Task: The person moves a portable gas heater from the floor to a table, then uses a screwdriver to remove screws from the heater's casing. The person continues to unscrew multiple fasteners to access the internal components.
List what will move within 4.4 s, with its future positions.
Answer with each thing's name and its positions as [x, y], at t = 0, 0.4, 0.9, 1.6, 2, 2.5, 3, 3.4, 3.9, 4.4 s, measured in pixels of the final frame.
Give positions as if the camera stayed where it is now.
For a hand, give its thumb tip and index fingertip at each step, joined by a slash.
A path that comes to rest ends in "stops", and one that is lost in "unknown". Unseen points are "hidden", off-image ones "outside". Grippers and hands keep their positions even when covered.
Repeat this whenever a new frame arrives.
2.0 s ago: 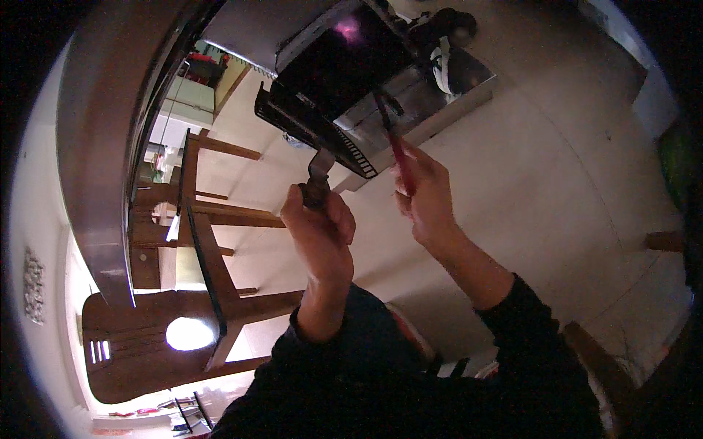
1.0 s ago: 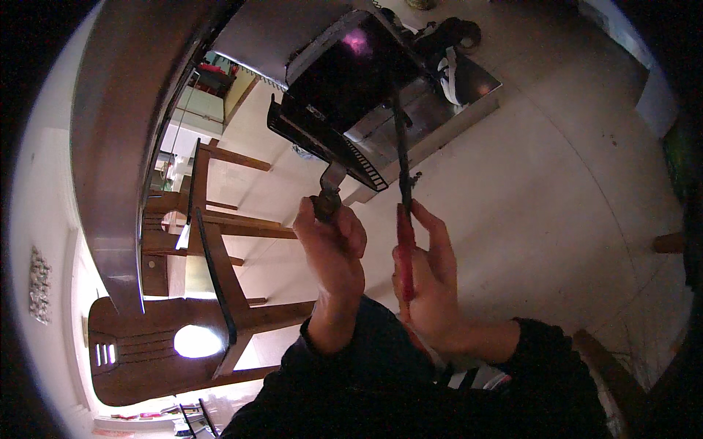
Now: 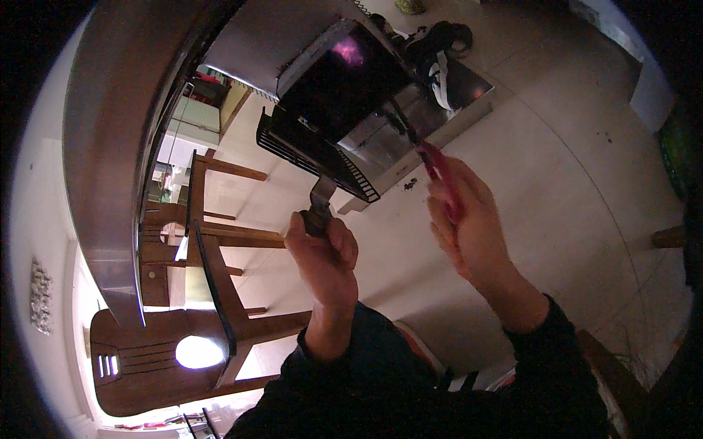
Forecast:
red-handled fire tongs: [415, 139] [425, 196] [429, 145] [431, 135] [414, 193] [400, 165] [409, 142] [415, 141] [414, 133] [429, 135]
left hand: [291, 215]/[328, 234] [298, 208]/[336, 228] [292, 211]/[332, 229] [289, 214]/[329, 234] [296, 209]/[333, 229] [276, 223]/[318, 242] [283, 216]/[322, 239] stops
right hand: [447, 175]/[433, 182] [471, 244]/[444, 237] [459, 165]/[442, 168] [460, 165]/[453, 158] [426, 257]/[425, 216] [409, 200]/[397, 181] [428, 164]/[410, 170] [445, 168]/[433, 183] [432, 156]/[423, 165] [448, 146]/[445, 156]

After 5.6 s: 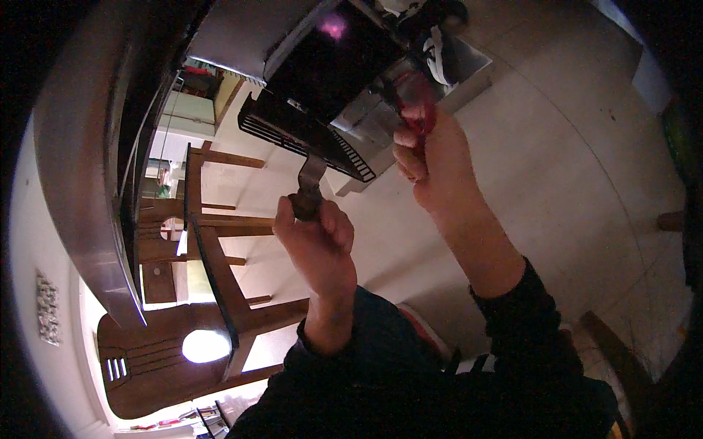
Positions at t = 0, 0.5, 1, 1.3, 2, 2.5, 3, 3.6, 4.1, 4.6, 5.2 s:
red-handled fire tongs: [400, 101] [401, 113] [408, 156] [400, 108] [396, 95] [400, 87] [467, 152] [493, 145] [426, 69] [486, 89] [482, 85]
left hand: [276, 199]/[321, 221] [276, 198]/[320, 220] [283, 195]/[324, 210] [278, 197]/[320, 214] [275, 197]/[317, 214] [288, 195]/[332, 206] [307, 193]/[350, 203] [301, 189]/[342, 203] [295, 192]/[337, 205] [296, 196]/[335, 209] [285, 200]/[327, 217]
right hand: [420, 108]/[411, 124] [430, 136]/[417, 140] [451, 189]/[439, 200] [432, 131]/[425, 142] [421, 105]/[418, 119] [415, 110]/[414, 117] [512, 222]/[487, 175] [544, 200]/[520, 149] [456, 83]/[460, 88] [543, 99]/[529, 83] [541, 108]/[534, 95]

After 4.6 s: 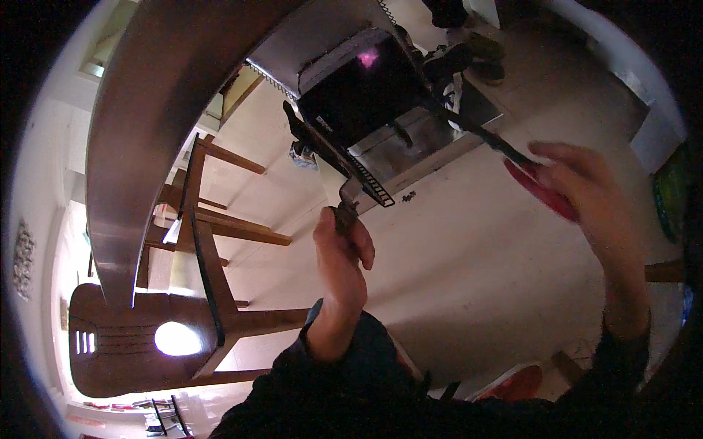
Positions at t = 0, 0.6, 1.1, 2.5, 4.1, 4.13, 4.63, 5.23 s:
red-handled fire tongs: [503, 148] [500, 144] [454, 128] [443, 124] [455, 128] [460, 130] [455, 126] [474, 127]
left hand: [320, 211]/[352, 229] [310, 212]/[344, 235] [311, 208]/[347, 230] [310, 209]/[343, 229] [300, 214]/[336, 238] stops
right hand: [549, 164]/[539, 149] [545, 171]/[540, 158] [467, 144]/[473, 146] [447, 130]/[454, 138] [460, 140]/[475, 140] [470, 146]/[483, 143] [463, 138]/[474, 136] [500, 140]/[502, 147]

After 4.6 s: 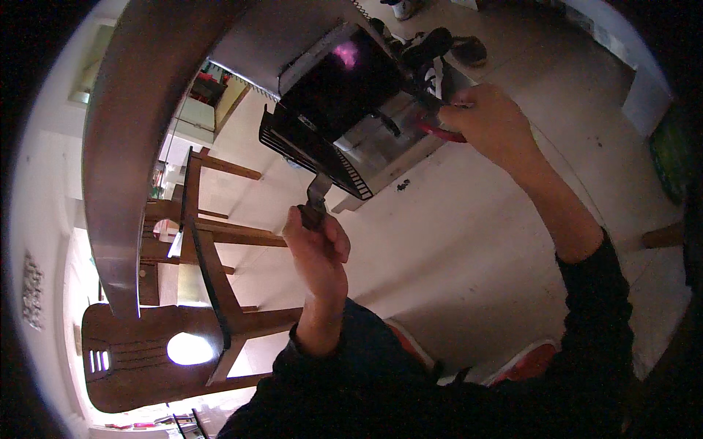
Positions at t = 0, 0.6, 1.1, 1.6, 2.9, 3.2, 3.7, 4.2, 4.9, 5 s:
red-handled fire tongs: [433, 106] [450, 104] [451, 99] [438, 121] [432, 120] [436, 115] [442, 109] [471, 139] [485, 158] [476, 171]
left hand: [286, 210]/[323, 227] [286, 208]/[325, 227] [290, 205]/[328, 226] [293, 207]/[328, 223] [294, 207]/[326, 225] [293, 208]/[327, 225] [291, 206]/[328, 229] [298, 200]/[333, 218] stops
right hand: [442, 116]/[454, 114] [478, 113]/[483, 121] [506, 97]/[495, 108] [461, 137]/[463, 128] [441, 138]/[448, 125] [448, 135]/[456, 119] [459, 125]/[467, 117] [515, 165]/[508, 152] [556, 208]/[523, 182] [557, 227]/[519, 197]

